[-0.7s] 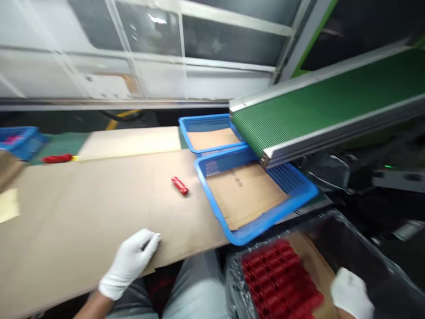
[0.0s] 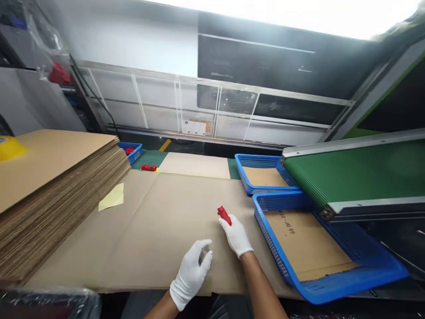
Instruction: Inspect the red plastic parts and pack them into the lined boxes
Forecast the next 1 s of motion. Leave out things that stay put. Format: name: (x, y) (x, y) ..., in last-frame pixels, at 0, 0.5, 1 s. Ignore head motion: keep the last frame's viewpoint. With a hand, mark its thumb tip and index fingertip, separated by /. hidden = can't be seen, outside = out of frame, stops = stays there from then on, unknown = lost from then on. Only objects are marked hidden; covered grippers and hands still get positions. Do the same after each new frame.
red cylindrical plastic part: (224, 215) (205, 280) (202, 280)
left hand: (208, 250)/(209, 244) (194, 260)/(191, 276) (193, 266)/(195, 269)
right hand: (221, 219)/(222, 223) (199, 290)/(202, 272) (200, 293)/(203, 272)

